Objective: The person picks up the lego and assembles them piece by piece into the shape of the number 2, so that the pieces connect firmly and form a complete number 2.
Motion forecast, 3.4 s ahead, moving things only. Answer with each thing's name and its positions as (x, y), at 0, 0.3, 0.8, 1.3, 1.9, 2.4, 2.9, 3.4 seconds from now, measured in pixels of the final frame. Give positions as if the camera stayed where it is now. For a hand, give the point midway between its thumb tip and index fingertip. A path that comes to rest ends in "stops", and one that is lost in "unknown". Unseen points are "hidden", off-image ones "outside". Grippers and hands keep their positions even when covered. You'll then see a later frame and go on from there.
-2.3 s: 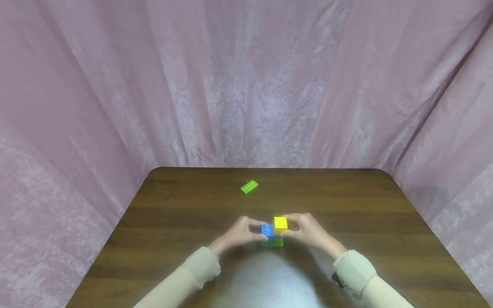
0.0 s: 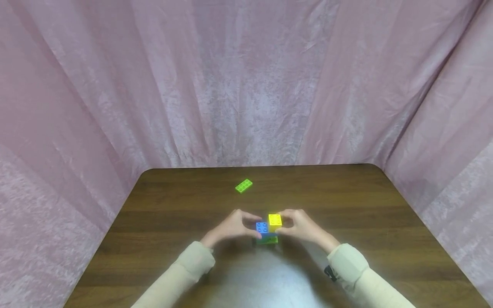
right hand: (272, 224) (271, 224) (272, 223) (276, 198) (263, 182) (249, 181) (245, 183) (243, 185)

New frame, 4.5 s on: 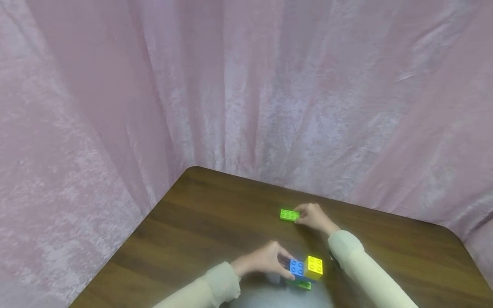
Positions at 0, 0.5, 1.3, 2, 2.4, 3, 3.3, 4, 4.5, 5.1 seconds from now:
flat lime green lego plate: hidden (298, 213) (311, 229) (314, 248) (314, 253) (313, 258) stops

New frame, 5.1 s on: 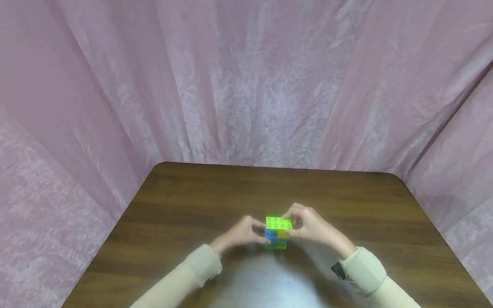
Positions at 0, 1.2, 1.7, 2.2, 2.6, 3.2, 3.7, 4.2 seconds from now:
yellow square lego brick: (283, 234) (283, 231) (284, 223) (281, 214) (277, 207) stops
flat lime green lego plate: (279, 223) (279, 219) (280, 209) (276, 202) (272, 197) stops
blue and green lego stack: (275, 240) (276, 238) (275, 235) (272, 233) (270, 228) stops
left hand: (269, 236) (269, 233) (270, 226) (267, 220) (264, 214) stops
right hand: (283, 226) (282, 222) (283, 210) (280, 202) (278, 198) (277, 205) stops

